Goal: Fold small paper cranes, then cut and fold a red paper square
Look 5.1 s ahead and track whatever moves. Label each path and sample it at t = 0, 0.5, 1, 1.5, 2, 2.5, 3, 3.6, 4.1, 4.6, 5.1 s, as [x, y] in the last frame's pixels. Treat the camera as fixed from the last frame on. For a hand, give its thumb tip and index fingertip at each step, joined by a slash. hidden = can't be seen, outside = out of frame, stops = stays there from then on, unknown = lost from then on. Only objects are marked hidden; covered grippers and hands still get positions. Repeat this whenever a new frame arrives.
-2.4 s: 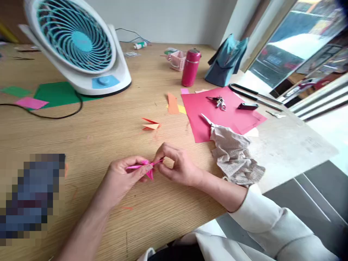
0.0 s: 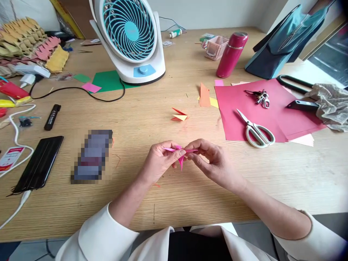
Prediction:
left hand: [188, 151]/[183, 155] [191, 154]/[187, 156] [184, 156]/[190, 155] [189, 159]/[191, 159] [189, 158]/[191, 159] [192, 159]/[190, 162] [192, 160]/[190, 161] [193, 161]/[192, 162] [191, 159]/[190, 161] [193, 160]/[189, 163] [191, 155]/[186, 159]
right hand: [187, 155]/[184, 156] [190, 153]/[191, 155] [195, 152]/[192, 158] [191, 156]/[193, 161] [191, 159]/[193, 161] [192, 162]/[194, 163] [191, 163]/[194, 163] [194, 162]/[194, 164] [191, 162]/[196, 162] [189, 162]/[195, 163] [189, 160]/[192, 161]

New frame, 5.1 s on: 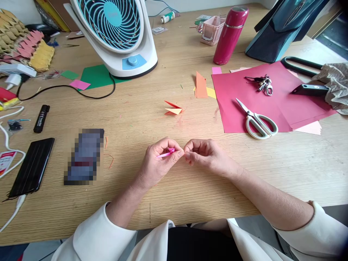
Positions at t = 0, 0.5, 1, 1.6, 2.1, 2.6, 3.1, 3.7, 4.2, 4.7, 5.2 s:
pink paper crane: [171, 152] [178, 156] [176, 159] [175, 159] [182, 159] [182, 157] [180, 156] [175, 156] [171, 158] [176, 155] [180, 158]
left hand: [184, 151]/[180, 156] [177, 155]/[184, 151] [183, 158]/[185, 161] [185, 158]/[187, 160] [184, 158]/[186, 160] [183, 156]/[184, 159] [180, 155]/[181, 160] [180, 152]/[181, 158] [181, 154]/[182, 160] [184, 152]/[182, 155] [185, 150]/[184, 154]
right hand: [181, 158]/[187, 158] [187, 156]/[189, 159] [183, 164]/[188, 163] [184, 161]/[188, 163] [184, 161]/[188, 162] [185, 159]/[189, 161] [186, 155]/[193, 159] [189, 156]/[186, 158] [191, 153]/[193, 158] [177, 160]/[182, 163] [179, 162]/[184, 165]

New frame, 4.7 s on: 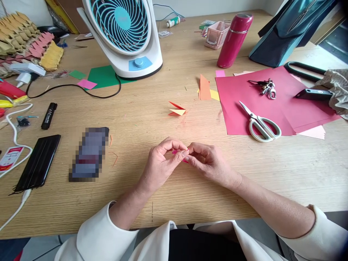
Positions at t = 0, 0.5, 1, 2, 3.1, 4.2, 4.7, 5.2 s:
pink paper crane: [180, 154] [184, 157] [187, 149] [188, 160] [185, 156] [184, 158] [183, 155] [184, 152]
right hand: [181, 159]/[185, 162] [183, 161]/[188, 165] [186, 153]/[190, 155] [189, 158]/[185, 172] [189, 153]/[189, 151] [192, 155]/[192, 159] [193, 155]/[190, 156] [194, 155]/[192, 158]

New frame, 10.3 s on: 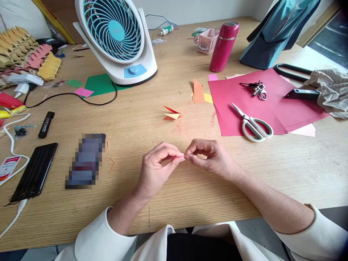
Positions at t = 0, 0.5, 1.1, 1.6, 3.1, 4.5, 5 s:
pink paper crane: [179, 157] [178, 156] [177, 154] [181, 155] [178, 157] [178, 148] [180, 150]
left hand: [184, 158]/[184, 160] [185, 157]/[184, 159] [184, 156]/[184, 157] [184, 155]/[184, 156] [180, 154]/[178, 159] [182, 150]/[179, 139] [182, 150]/[179, 152]
right hand: [187, 157]/[187, 160] [186, 159]/[188, 160] [182, 159]/[189, 159] [182, 159]/[188, 160] [188, 157]/[184, 160] [178, 154]/[183, 158] [181, 153]/[184, 151]

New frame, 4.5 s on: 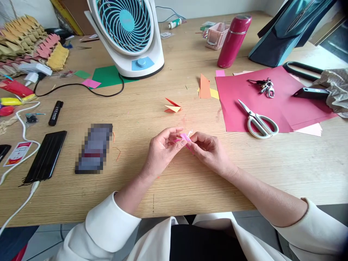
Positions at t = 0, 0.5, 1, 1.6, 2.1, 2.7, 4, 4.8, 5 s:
pink paper crane: [184, 138] [186, 141] [186, 141] [187, 142] [184, 142] [157, 128] [183, 144] [182, 147] [183, 147]
orange paper crane: [173, 107] [173, 107] [173, 107] [173, 107] [173, 107] [171, 106] [208, 116] stops
left hand: [188, 140]/[185, 130] [187, 141]/[184, 143] [189, 142]/[184, 139] [189, 143]/[186, 130] [189, 141]/[187, 143] [161, 124]/[159, 128] [190, 141]/[186, 144] [189, 144]/[185, 150] [189, 145]/[185, 149]
right hand: [184, 144]/[188, 149] [187, 143]/[190, 142] [186, 143]/[191, 143] [188, 144]/[191, 151] [187, 142]/[190, 145] [178, 111]/[175, 101] [194, 149]/[185, 148] [193, 152]/[187, 153] [193, 152]/[186, 152]

